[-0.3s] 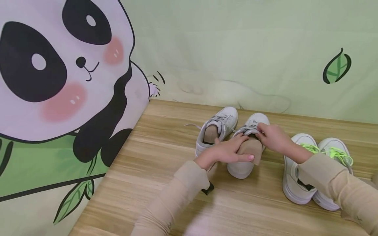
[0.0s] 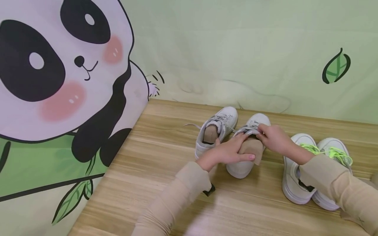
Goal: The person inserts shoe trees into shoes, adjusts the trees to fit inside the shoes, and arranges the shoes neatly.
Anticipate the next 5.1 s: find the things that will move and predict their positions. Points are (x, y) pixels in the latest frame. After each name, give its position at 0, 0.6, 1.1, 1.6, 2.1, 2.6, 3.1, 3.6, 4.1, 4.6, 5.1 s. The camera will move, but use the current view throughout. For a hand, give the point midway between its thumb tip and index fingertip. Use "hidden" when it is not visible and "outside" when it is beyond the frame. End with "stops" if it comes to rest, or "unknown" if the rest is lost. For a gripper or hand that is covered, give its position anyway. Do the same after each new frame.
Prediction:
left hand: (245, 141) (251, 142) (256, 142) (252, 142) (251, 138) (247, 141) (249, 142) (248, 142) (252, 142) (249, 142) (248, 142)

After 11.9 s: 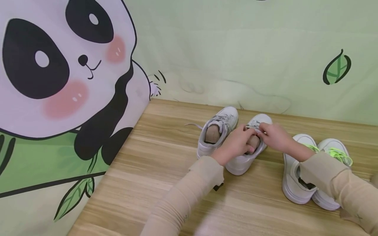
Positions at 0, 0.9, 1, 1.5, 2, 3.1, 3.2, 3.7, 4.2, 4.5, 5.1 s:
left hand: (248, 140) (244, 138) (244, 139) (245, 138) (246, 136) (247, 131) (247, 131) (246, 131) (247, 132) (243, 132) (242, 133)

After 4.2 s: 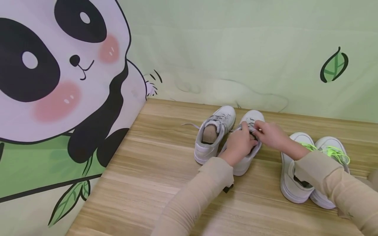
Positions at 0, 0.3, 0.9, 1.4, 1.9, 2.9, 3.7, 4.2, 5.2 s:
left hand: (244, 131) (241, 132) (239, 133) (238, 134) (238, 133) (244, 130) (257, 141) (267, 150) (278, 157)
right hand: (248, 131) (248, 133) (243, 133) (243, 133) (242, 132) (250, 132) (265, 136) (275, 138) (291, 140)

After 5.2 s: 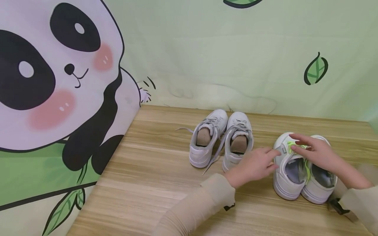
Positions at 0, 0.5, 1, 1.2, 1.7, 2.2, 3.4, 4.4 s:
brown cardboard shoe tree: (339, 193) (339, 193) (339, 193) (339, 193) (339, 193) (339, 193) (339, 193) (349, 193)
left hand: (269, 156) (272, 159) (274, 163) (276, 164) (277, 166) (279, 166) (280, 176) (278, 176)
right hand: (281, 140) (287, 142) (293, 146) (294, 147) (302, 149) (311, 153) (323, 163) (325, 172)

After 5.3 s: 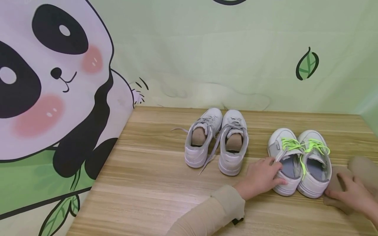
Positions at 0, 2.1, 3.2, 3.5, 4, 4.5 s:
brown cardboard shoe tree: (341, 189) (352, 173) (340, 159) (336, 158) (328, 157) (325, 158)
left hand: (274, 172) (276, 164) (277, 157) (278, 156) (278, 154) (277, 152)
right hand: (319, 174) (339, 167) (328, 155) (323, 154) (317, 153) (313, 155)

